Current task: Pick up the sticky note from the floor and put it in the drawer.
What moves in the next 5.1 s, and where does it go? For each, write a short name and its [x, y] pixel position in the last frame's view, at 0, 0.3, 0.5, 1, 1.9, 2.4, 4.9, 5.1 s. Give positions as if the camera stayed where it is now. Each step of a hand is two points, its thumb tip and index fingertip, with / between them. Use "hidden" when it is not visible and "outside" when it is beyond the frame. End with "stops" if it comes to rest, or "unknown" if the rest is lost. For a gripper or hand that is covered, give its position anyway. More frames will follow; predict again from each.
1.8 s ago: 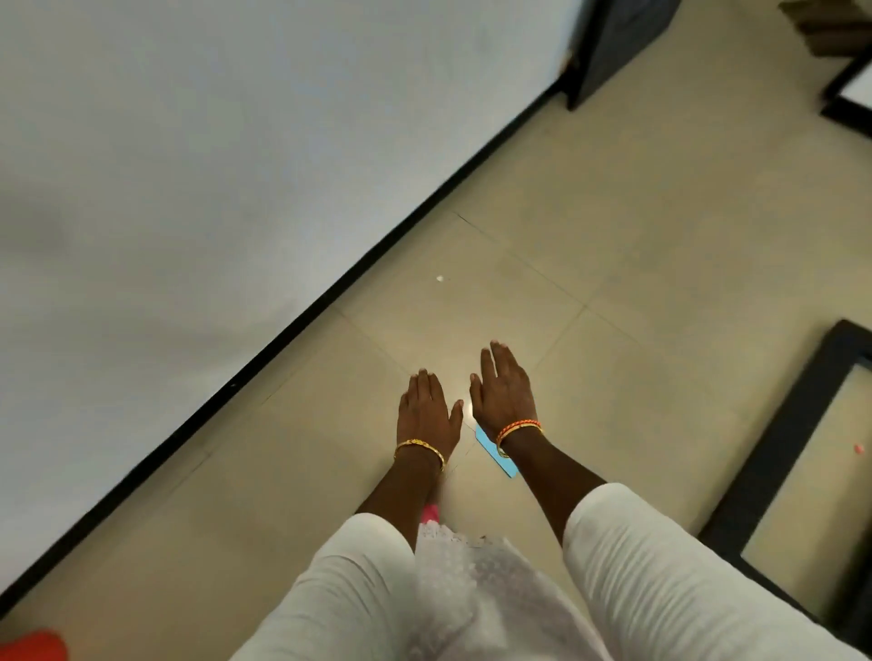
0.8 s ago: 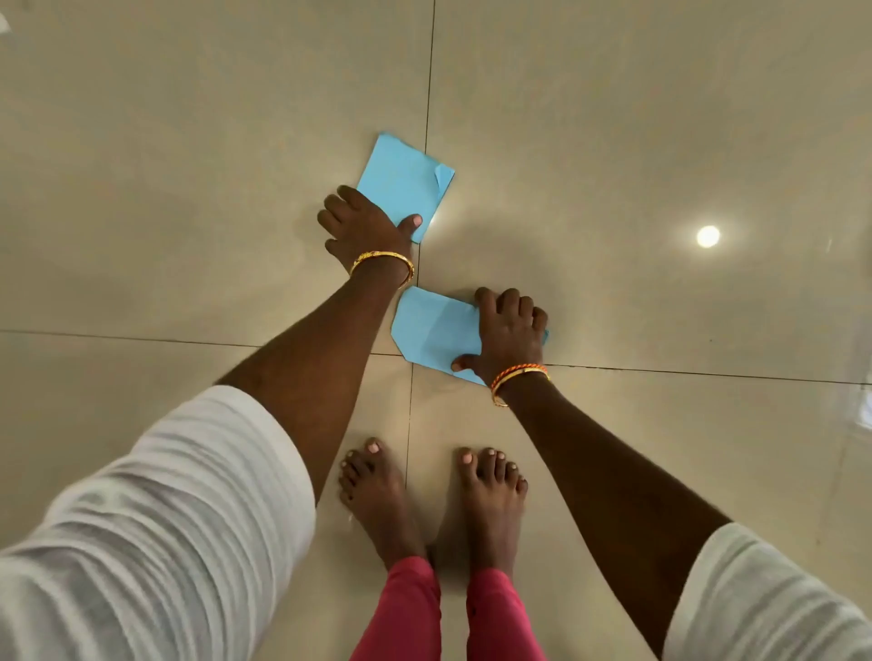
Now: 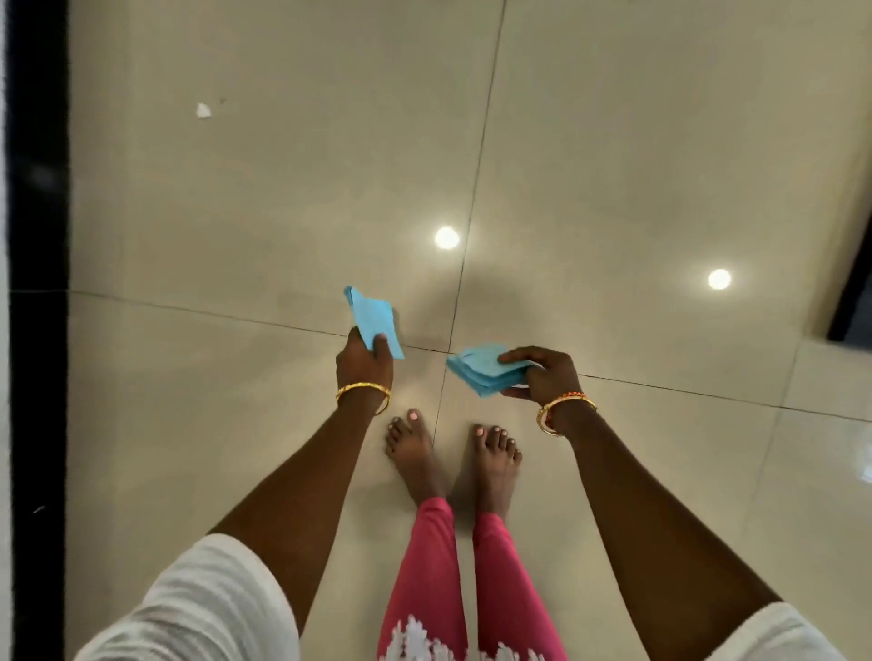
blue sticky note pad: [375, 322] [287, 390] [127, 522] hidden hidden hidden hidden hidden
blue sticky note pad: [489, 368] [486, 386] [442, 438] outside hidden hidden hidden hidden
left hand: [384, 332]/[377, 338] [298, 410]/[298, 406] [145, 560]/[168, 539] unknown
right hand: [527, 379]/[502, 360] [508, 410]/[481, 400] [441, 505]/[433, 488] unknown

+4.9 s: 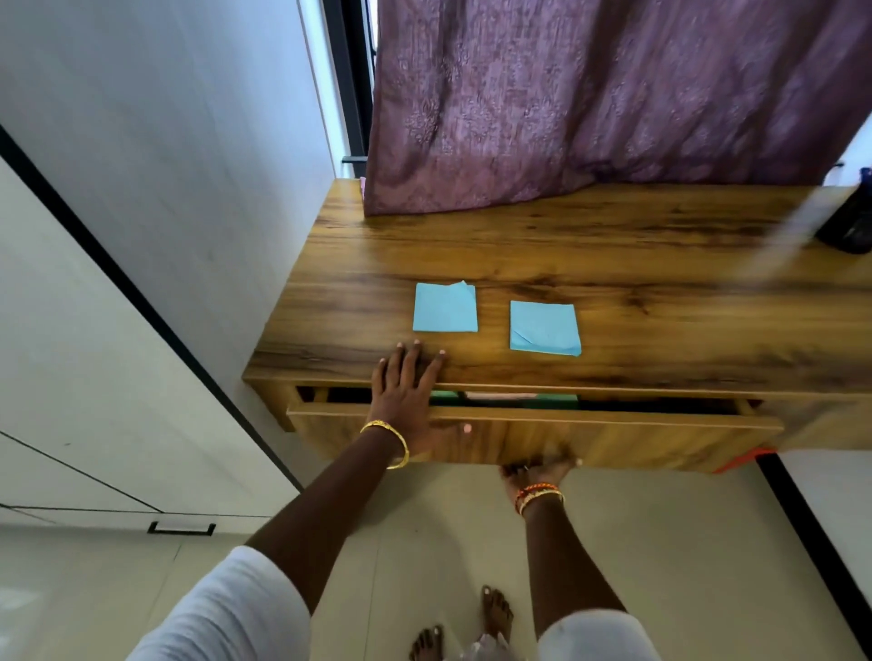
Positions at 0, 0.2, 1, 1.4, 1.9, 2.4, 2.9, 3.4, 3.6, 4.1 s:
blue sticky note pad: [446, 308] [446, 308] [446, 308] [446, 308] [451, 306] [469, 316] [478, 328] [632, 431] [671, 451] [686, 594]
blue sticky note pad: [545, 328] [545, 328] [545, 328] [545, 328] [543, 327] [535, 332] [577, 330] [649, 418] [680, 446] [691, 591]
wooden desk drawer: hidden [532, 447] [543, 533] [529, 535] stops
left hand: [471, 428]/[440, 346] [478, 478]/[444, 374] [481, 649]/[426, 618] [468, 652]/[435, 653] [447, 292]/[412, 294] [475, 301]/[416, 291] [458, 293]/[454, 296] [596, 377]/[616, 392] [657, 417]/[646, 415] [669, 577]/[632, 567]

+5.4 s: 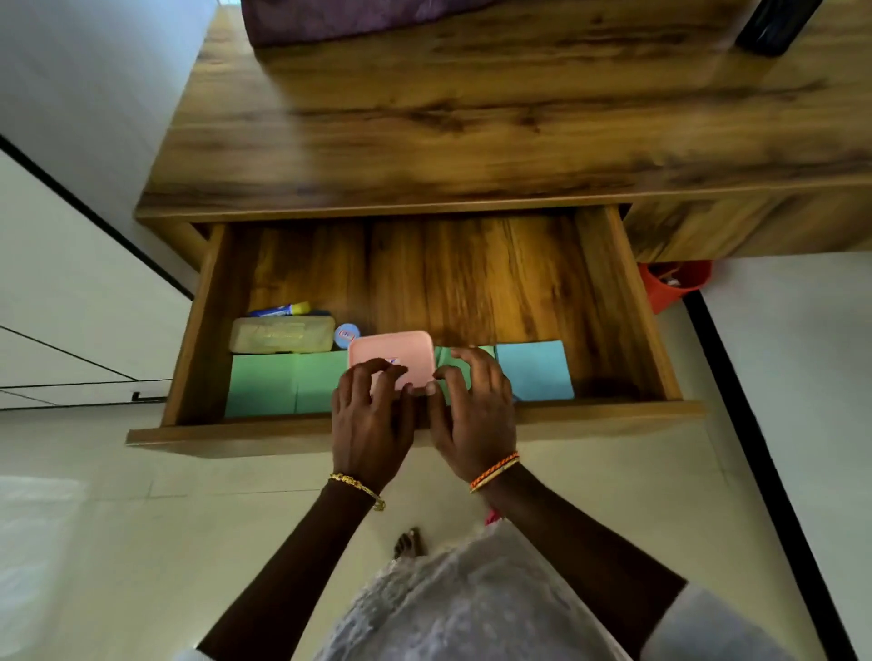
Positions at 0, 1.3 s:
wooden desk drawer: [420, 348] [423, 256]
left hand: [406, 386]/[397, 368] [395, 230]/[374, 193]
right hand: [434, 383]/[440, 375] [402, 224]/[426, 187]

